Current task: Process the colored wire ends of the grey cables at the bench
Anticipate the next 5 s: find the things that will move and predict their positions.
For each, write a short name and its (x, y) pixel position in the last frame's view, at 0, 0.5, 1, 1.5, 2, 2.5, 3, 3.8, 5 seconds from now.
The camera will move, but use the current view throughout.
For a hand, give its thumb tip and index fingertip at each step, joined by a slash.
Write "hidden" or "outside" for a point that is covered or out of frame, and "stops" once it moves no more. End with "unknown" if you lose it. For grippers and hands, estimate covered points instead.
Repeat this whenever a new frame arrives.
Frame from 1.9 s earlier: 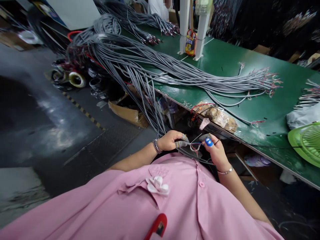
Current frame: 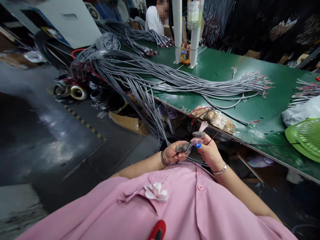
grey cable with colored wire ends: (189, 148) (191, 155) (194, 157) (190, 147) (189, 142) (183, 143) (183, 154) (197, 131) (191, 153)
left hand: (186, 150)/(188, 151) (188, 158)/(189, 158) (190, 161)/(192, 160) (188, 150)/(187, 150) (191, 146)/(188, 148) (179, 144)/(182, 145) (181, 154)/(182, 155) (196, 133)/(194, 135) (188, 153)/(188, 153)
right hand: (195, 144)/(195, 135) (193, 147)/(193, 142) (198, 138)/(199, 138) (196, 143)/(199, 137) (199, 147)/(201, 141) unknown

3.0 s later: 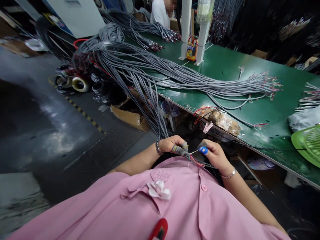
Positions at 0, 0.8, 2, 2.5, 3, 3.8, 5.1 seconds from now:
grey cable with colored wire ends: (187, 154) (201, 132) (195, 154) (191, 134) (194, 141) (191, 139) (191, 145)
thin black test probe: hidden hidden hidden (217, 137) (209, 141) (217, 142) hidden
left hand: (185, 154)/(186, 155) (200, 133)/(198, 135) (192, 153)/(192, 154) (193, 137)/(191, 138) (195, 143)/(193, 145) (190, 139)/(194, 143) (191, 146)/(190, 145)
right hand: (199, 150)/(200, 154) (213, 123)/(207, 130) (218, 130)/(208, 134) (209, 136)/(206, 137) (197, 142)/(196, 139) (205, 140)/(204, 141) (202, 150)/(195, 141)

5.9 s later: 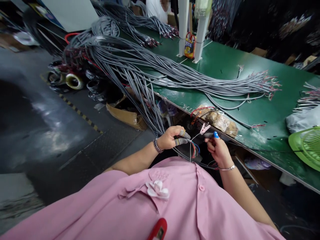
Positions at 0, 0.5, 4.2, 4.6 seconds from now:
grey cable with colored wire ends: (190, 141) (196, 132) hidden hidden
bunch of grey cables: hidden hidden (191, 94) (195, 121)
left hand: (188, 143)/(189, 140) (195, 135)/(196, 131) (189, 100)/(184, 96) (189, 130)/(185, 125)
right hand: (214, 133)/(206, 139) (210, 124)/(205, 131) unknown

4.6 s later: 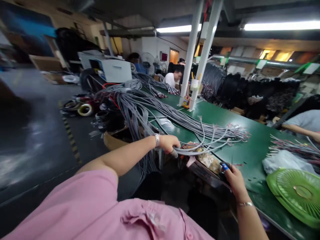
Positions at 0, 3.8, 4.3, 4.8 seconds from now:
bunch of grey cables: (181, 151) (153, 189) (153, 191) (164, 174)
left hand: (176, 158)/(173, 153) (133, 217)/(154, 195) (152, 215)/(171, 197) (167, 188)/(174, 188)
right hand: (224, 166)/(223, 169) (154, 184)/(152, 185) (146, 207)/(145, 201) (155, 191)/(156, 185)

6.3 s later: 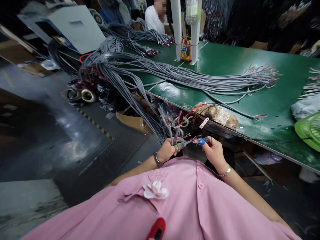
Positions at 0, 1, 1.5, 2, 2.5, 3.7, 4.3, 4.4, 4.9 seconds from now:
bunch of grey cables: (176, 139) (172, 140) (174, 130) (182, 128) (186, 128) (188, 126) (181, 132) (180, 134) (174, 142)
thin black test probe: (209, 140) (217, 134) (220, 132) hidden hidden hidden hidden hidden (217, 142)
left hand: (186, 145)/(186, 145) (178, 147)/(180, 151) (183, 135)/(186, 135) (192, 131)/(193, 132) (195, 132)/(196, 133) (197, 131)/(196, 132) (192, 137)/(193, 139) (190, 140)/(191, 141) (183, 146)/(184, 145)
right hand: (201, 140)/(204, 146) (189, 147)/(188, 150) (211, 128)/(212, 135) (208, 117)/(206, 127) (209, 117)/(207, 125) (210, 117)/(203, 122) (214, 123)/(206, 128) (214, 126)/(207, 130) (204, 142)/(203, 139)

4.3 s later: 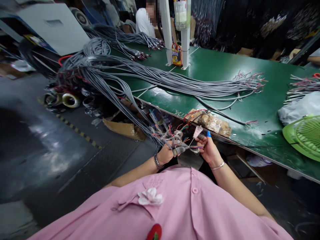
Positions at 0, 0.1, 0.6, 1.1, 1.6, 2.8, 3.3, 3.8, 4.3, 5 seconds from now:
bunch of grey cables: (173, 143) (171, 146) (165, 155) (165, 162) (164, 158) (166, 144) (173, 131) (178, 128) (181, 129) (177, 136)
thin black test probe: hidden hidden (210, 155) (206, 156) (201, 157) (213, 158) hidden hidden hidden hidden
left hand: (185, 149)/(186, 149) (182, 152)/(184, 152) (175, 160)/(177, 158) (173, 169)/(173, 166) (172, 162)/(171, 157) (172, 153)/(173, 151) (181, 139)/(180, 138) (185, 135)/(184, 135) (188, 136)/(187, 135) (184, 148)/(183, 146)
right hand: (207, 132)/(199, 137) (207, 135)/(200, 139) (197, 156)/(196, 151) (186, 169)/(183, 169) (187, 167)/(187, 163) (201, 153)/(198, 150) (201, 129)/(196, 138) (200, 129)/(196, 137) (201, 126)/(199, 133) (209, 131)/(204, 140)

